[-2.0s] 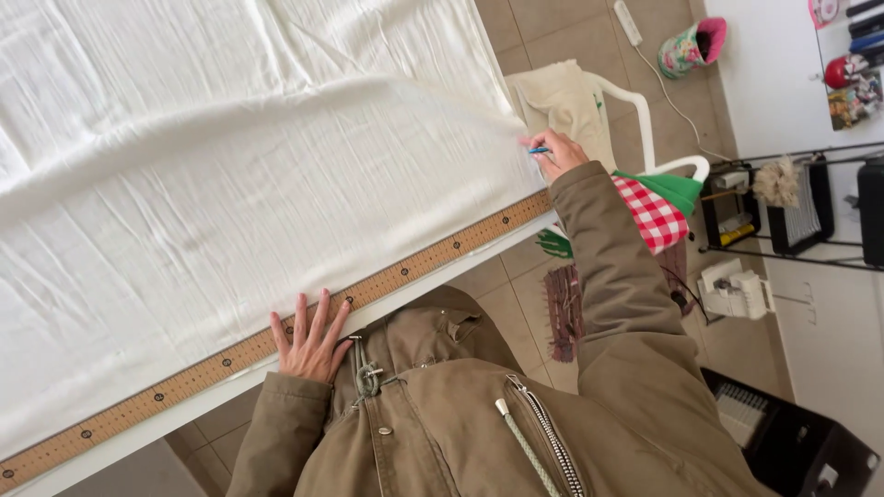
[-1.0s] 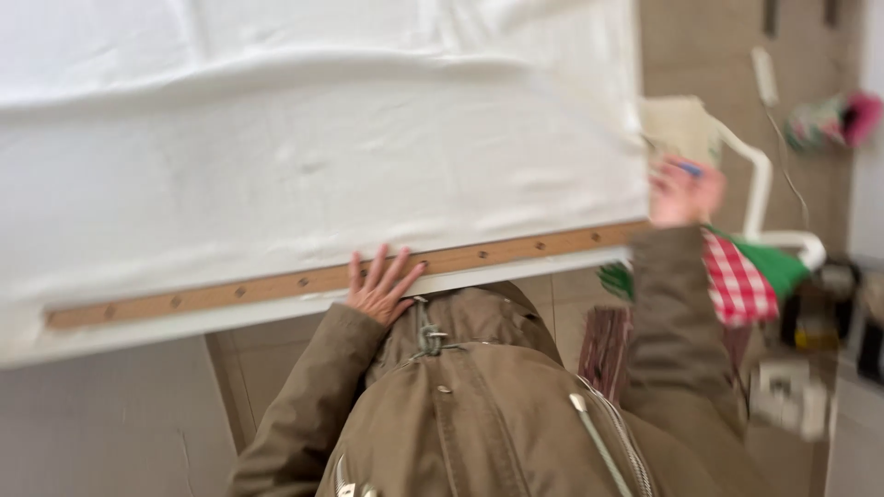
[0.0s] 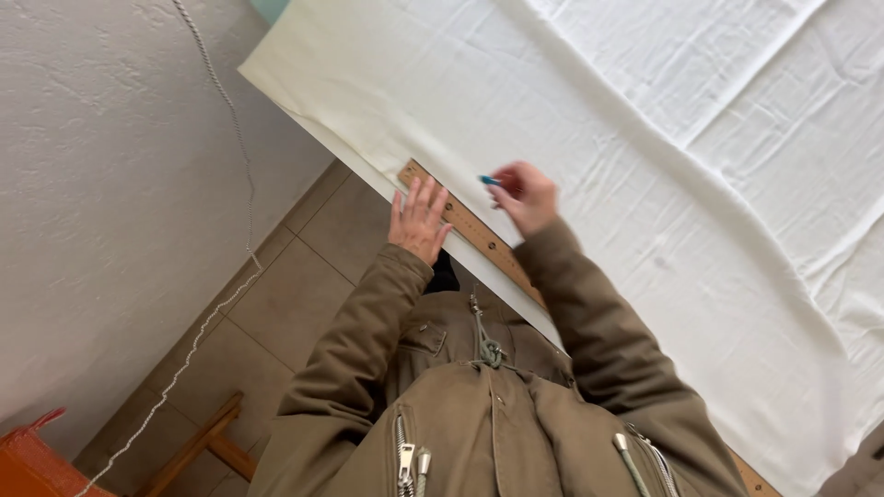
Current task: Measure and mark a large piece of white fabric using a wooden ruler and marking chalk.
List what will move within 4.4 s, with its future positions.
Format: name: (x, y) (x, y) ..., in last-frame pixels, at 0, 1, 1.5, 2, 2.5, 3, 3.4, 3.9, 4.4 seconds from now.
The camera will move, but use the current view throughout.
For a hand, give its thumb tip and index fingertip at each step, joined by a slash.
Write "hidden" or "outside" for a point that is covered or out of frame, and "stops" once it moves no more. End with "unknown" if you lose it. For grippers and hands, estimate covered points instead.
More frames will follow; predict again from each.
blue marking chalk: (489, 181) (434, 151) (544, 259) (554, 276) (632, 344) (639, 347) (706, 408) (791, 485) outside
left hand: (451, 225)/(443, 188) (441, 218)/(442, 187) (501, 293)/(532, 278) (512, 299)/(548, 288) (529, 308)/(558, 291) (591, 363)/(625, 357) (594, 368)/(636, 364) (613, 379)/(635, 363) (607, 375)/(637, 366)
right hand: (490, 184)/(495, 177) (436, 155)/(441, 152) (548, 265)/(551, 261) (559, 282)/(563, 279) (631, 346)/(634, 341) (638, 352)/(641, 344) (706, 411)/(709, 407) (792, 488)/(796, 483) outside

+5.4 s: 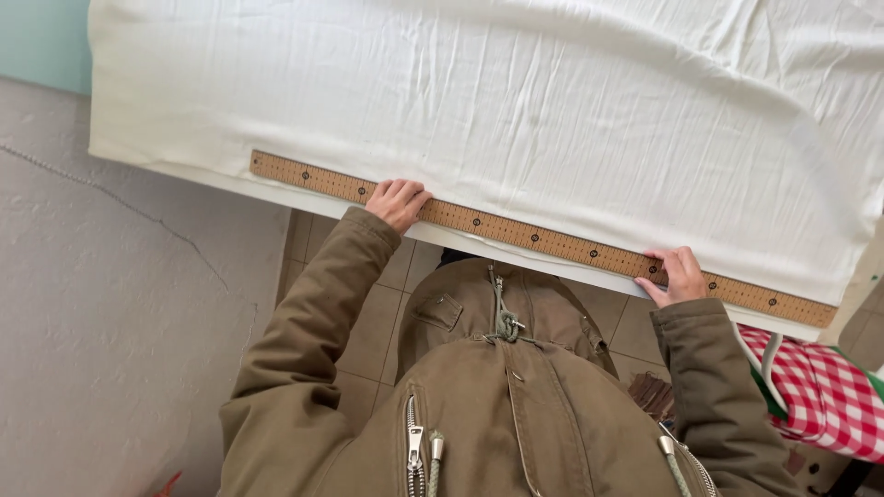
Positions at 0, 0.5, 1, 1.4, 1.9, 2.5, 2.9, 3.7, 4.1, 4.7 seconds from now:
long wooden ruler: (535, 237) (533, 244) (538, 241) (534, 234) (533, 235) (513, 234) (524, 245) (527, 246) (530, 253) (533, 272)
blue marking chalk: hidden hidden hidden hidden hidden hidden hidden (859, 365) (868, 373) (849, 388)
left hand: (415, 219)/(429, 195) (416, 208)/(427, 193) (415, 212)/(430, 192) (416, 218)/(430, 193) (416, 212)/(428, 190) (413, 219)/(424, 195) (412, 231)/(430, 205) (411, 230)/(429, 205) (411, 232)/(427, 209) (421, 251)/(436, 229)
right hand: (636, 281)/(651, 252) (625, 273)/(640, 237) (631, 279)/(643, 254) (624, 276)/(638, 250) (618, 274)/(632, 248) (764, 298)/(756, 287) (835, 332)/(830, 329) (840, 336)/(844, 337) (847, 347)/(853, 346) (826, 363)/(830, 360)

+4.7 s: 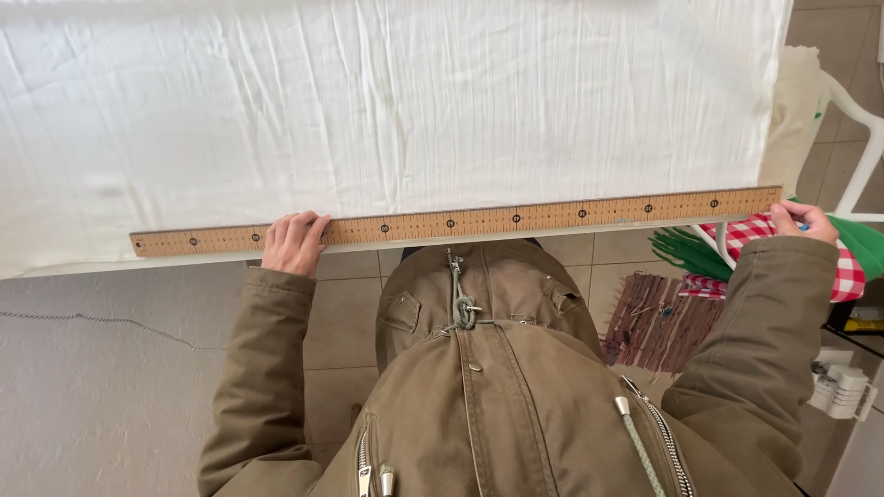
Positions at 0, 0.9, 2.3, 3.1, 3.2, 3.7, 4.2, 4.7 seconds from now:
long wooden ruler: (450, 222) (455, 226) (422, 228) (416, 217) stops
blue marking chalk: (804, 226) (799, 227) (798, 229) (804, 229) (804, 229) (685, 192) hidden hidden
left hand: (321, 244)/(324, 215) (321, 246)/(324, 218) (329, 246)/(331, 220) (357, 249)/(351, 207) (426, 246)/(435, 215) (643, 260)/(677, 221) (656, 260)/(680, 212) (654, 261)/(675, 215)
right hand: (778, 209)/(781, 203) (772, 207)/(781, 202) (773, 211)/(778, 207) (807, 217)/(811, 215) (819, 214)/(826, 206) (685, 196)/(685, 186) (701, 197)/(699, 186) (843, 195)/(840, 181)

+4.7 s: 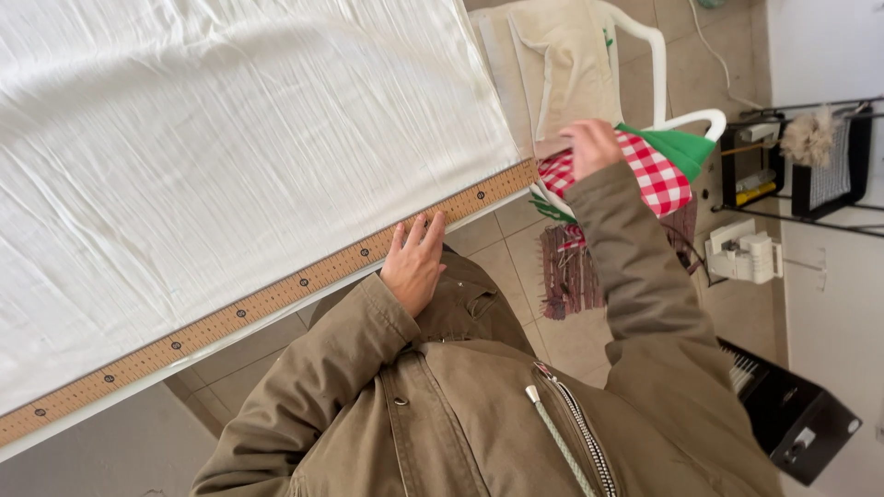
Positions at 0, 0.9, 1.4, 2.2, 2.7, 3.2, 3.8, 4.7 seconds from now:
long wooden ruler: (304, 282) (304, 282) (304, 282) (304, 282) (365, 244) (358, 259) (304, 231) (343, 226)
blue marking chalk: hidden (217, 178) outside outside (173, 332) hidden hidden hidden
large white fabric: (228, 145) (228, 145) (228, 145) (228, 145) (228, 145) outside (208, 158) (208, 158)
left hand: (443, 271)/(440, 223) (70, 432)/(7, 441) outside outside (27, 445)/outside outside outside (26, 420)/outside
right hand: (568, 151)/(559, 140) (217, 183)/(218, 170) outside outside (166, 344)/(166, 333) (168, 385)/(131, 369) (140, 366)/(103, 342) (144, 359)/(109, 337)

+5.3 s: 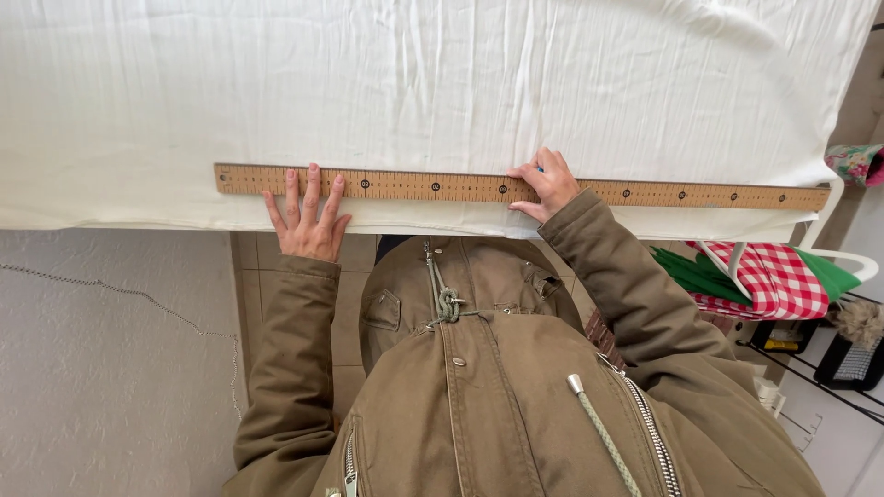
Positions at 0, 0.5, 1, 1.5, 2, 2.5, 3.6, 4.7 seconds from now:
long wooden ruler: (552, 189) (554, 192) (558, 194) (575, 182) (592, 194) (621, 191) (637, 188) (668, 199)
blue marking chalk: (539, 167) (538, 169) hidden hidden hidden (855, 230) hidden hidden
left hand: (352, 214)/(341, 179) (354, 214)/(345, 180) (360, 213)/(343, 177) (348, 205)/(325, 185) (353, 200)/(326, 186) (362, 203)/(330, 185) (384, 199)/(340, 179) (381, 199)/(332, 175)
right hand: (512, 209)/(512, 173) (511, 211)/(511, 176) (713, 204)/(708, 193) (815, 206)/(814, 205) (819, 211)/(810, 212) (849, 206)/(846, 211) (809, 199)/(811, 206) (796, 204)/(797, 207)

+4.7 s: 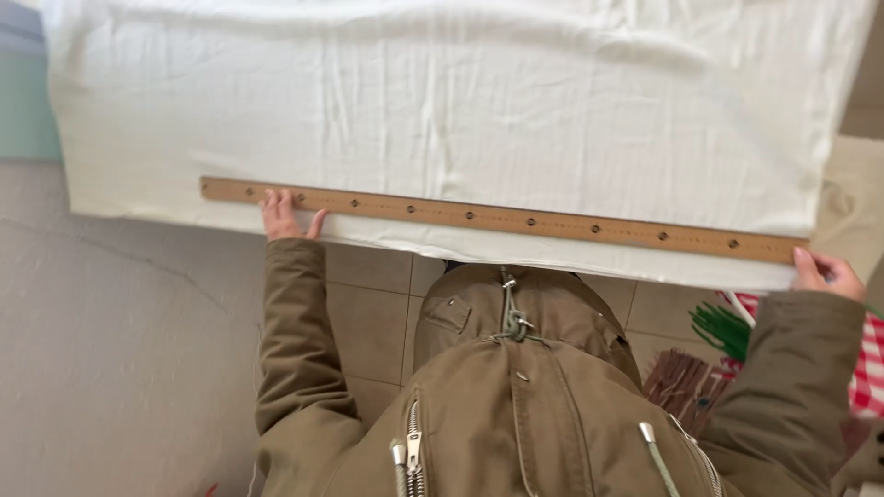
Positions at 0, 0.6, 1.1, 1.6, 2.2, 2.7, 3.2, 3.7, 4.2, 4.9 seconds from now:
long wooden ruler: (530, 222) (464, 218) (461, 226) stops
blue marking chalk: hidden hidden (647, 134) (189, 176) (210, 186) (282, 192) (294, 191) (384, 199) (394, 203) (478, 208)
left hand: (325, 214)/(283, 191) (327, 212)/(281, 191) (282, 214)/(259, 197) (268, 200)/(210, 188) (272, 205)/(216, 191) (271, 198)/(216, 189) (309, 208)/(255, 190) (322, 207)/(269, 191) (395, 234)/(385, 208) (491, 259)/(484, 222)
right hand: (800, 252)/(808, 256) (814, 264)/(813, 270) (638, 143)/(645, 125) (195, 176)/(190, 170) (211, 186)/(209, 181) (285, 192)/(283, 189) (300, 192)/(295, 187) (385, 201)/(382, 196) (397, 201)/(395, 196) (483, 209)/(485, 203)

